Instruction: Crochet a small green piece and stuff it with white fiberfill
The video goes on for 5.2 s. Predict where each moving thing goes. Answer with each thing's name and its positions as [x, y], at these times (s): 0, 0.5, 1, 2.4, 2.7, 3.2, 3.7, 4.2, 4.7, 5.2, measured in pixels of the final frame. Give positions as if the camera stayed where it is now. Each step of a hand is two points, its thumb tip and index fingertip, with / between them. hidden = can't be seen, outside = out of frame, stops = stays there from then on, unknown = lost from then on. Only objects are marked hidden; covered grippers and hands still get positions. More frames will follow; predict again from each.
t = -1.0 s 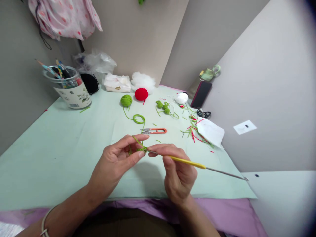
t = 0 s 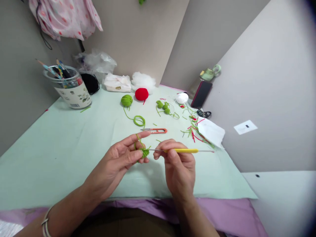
yellow-handled crochet hook: [181, 151] [181, 154] [176, 140] [165, 172] [174, 149] [180, 149] [179, 152] [179, 145] [178, 146] [185, 154]
small green crochet piece: [146, 153] [141, 146] [146, 149] [145, 151] [146, 151] [140, 152] [147, 155] [142, 154] [146, 150] [145, 150]
right hand: [168, 148]/[160, 149] [166, 149]/[158, 145] [167, 140]/[158, 144] [153, 154]/[143, 149] [161, 146]/[154, 146] [168, 146]/[162, 146] [166, 149]/[159, 149] [171, 144]/[164, 146] [165, 144]/[158, 145] [167, 150]/[157, 151]

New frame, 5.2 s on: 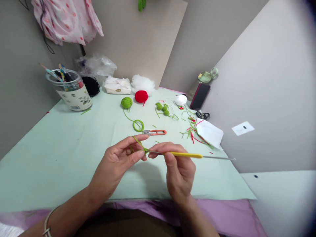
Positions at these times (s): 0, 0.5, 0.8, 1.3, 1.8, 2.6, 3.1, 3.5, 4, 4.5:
yellow-handled crochet hook: [184, 155] [158, 184] [180, 152] [160, 178] [176, 149] [182, 159] [185, 165] [186, 160] [183, 167] [178, 165]
left hand: [146, 149]/[148, 137] [149, 152]/[148, 133] [143, 146]/[146, 132] [149, 148]/[149, 134] [149, 151]/[151, 139] [145, 150]/[146, 136] [143, 148]/[142, 131] [144, 149]/[145, 136] [142, 151]/[144, 137] [145, 151]/[144, 140]
right hand: [167, 151]/[157, 151] [145, 166]/[143, 158] [169, 150]/[162, 149] [150, 158]/[145, 152] [160, 147]/[154, 145] [164, 155]/[153, 152] [163, 158]/[156, 155] [167, 155]/[158, 154] [161, 158]/[152, 155] [161, 156]/[152, 154]

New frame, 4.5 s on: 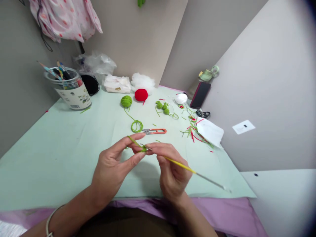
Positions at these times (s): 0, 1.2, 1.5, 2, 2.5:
yellow-handled crochet hook: [178, 163] [184, 153] [184, 163] [184, 161] [158, 177]
left hand: [144, 150]/[143, 138] [143, 148]/[146, 132] [140, 151]/[144, 134] [145, 145]/[148, 132] [148, 145]/[148, 131]
right hand: [160, 154]/[152, 152] [168, 151]/[158, 151] [162, 156]/[152, 154] [167, 156]/[159, 152] [147, 157]/[143, 149]

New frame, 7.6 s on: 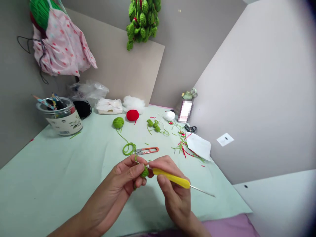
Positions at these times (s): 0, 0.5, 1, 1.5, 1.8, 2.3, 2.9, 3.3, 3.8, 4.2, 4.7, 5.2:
yellow-handled crochet hook: [171, 177] [165, 180] [162, 181] [163, 176] [162, 177] [161, 168] [163, 163] [168, 166] [146, 205] [166, 171] [163, 188] [163, 164]
small green crochet piece: [145, 172] [140, 178] [141, 180] [144, 176] [142, 175] [140, 171] [138, 171] [136, 173] [137, 174] [133, 173] [135, 172] [136, 174]
left hand: [146, 161]/[144, 162] [141, 167]/[141, 163] [145, 172]/[145, 152] [145, 169]/[145, 151] [146, 173]/[144, 151] [143, 168]/[143, 154] [138, 165]/[140, 155] [136, 166]/[138, 156] [138, 171]/[138, 153] [133, 166]/[137, 154] [135, 165]/[139, 156] [136, 170]/[138, 157]
right hand: [157, 176]/[148, 164] [149, 177]/[144, 171] [146, 178]/[139, 173] [147, 173]/[143, 168] [147, 174]/[144, 170] [150, 167]/[145, 166] [157, 162]/[151, 163] [157, 166]/[149, 170] [138, 185]/[130, 177] [157, 170]/[149, 172] [146, 176]/[140, 170] [154, 164]/[148, 167]

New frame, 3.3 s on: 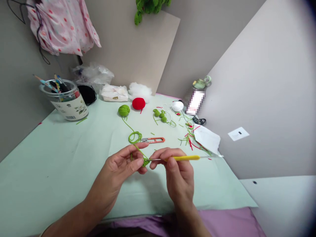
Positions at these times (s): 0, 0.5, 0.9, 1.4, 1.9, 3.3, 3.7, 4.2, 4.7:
yellow-handled crochet hook: [183, 158] [156, 196] [181, 164] [176, 181] [177, 155] [175, 172] [179, 164] [181, 157] [186, 177]
left hand: [145, 155]/[147, 145] [148, 161]/[147, 142] [143, 155]/[146, 143] [144, 154]/[148, 145] [146, 159]/[148, 146] [150, 159]/[150, 145] [147, 159]/[149, 148] [147, 161]/[147, 149] [146, 162]/[147, 149]
right hand: [169, 157]/[160, 160] [147, 174]/[140, 167] [170, 161]/[161, 162] [156, 166]/[151, 160] [166, 154]/[159, 157] [155, 165]/[148, 161] [165, 160]/[157, 160] [170, 156]/[161, 160] [166, 170]/[156, 167]

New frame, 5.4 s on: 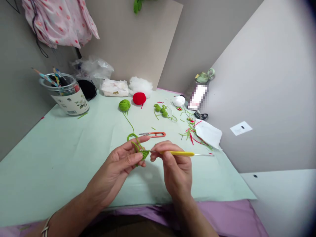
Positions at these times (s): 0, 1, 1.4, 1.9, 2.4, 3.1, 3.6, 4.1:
yellow-handled crochet hook: [178, 153] [177, 152] [181, 150] [179, 152] [187, 154] [181, 157] [185, 155] [180, 148]
small green crochet piece: [145, 154] [148, 154] [146, 158] [150, 157] [148, 156] [148, 156] [142, 151] [150, 158]
left hand: [146, 150]/[149, 138] [150, 152]/[150, 140] [147, 152]/[152, 136] [153, 155]/[152, 139] [150, 154]/[149, 140] [148, 152]/[151, 139] [145, 148]/[149, 139] [150, 154]/[152, 143]
right hand: [165, 152]/[157, 151] [163, 150]/[157, 149] [172, 149]/[165, 149] [166, 150]/[160, 150] [172, 152]/[163, 154] [168, 154]/[160, 154] [170, 153]/[163, 151] [171, 147]/[163, 152]

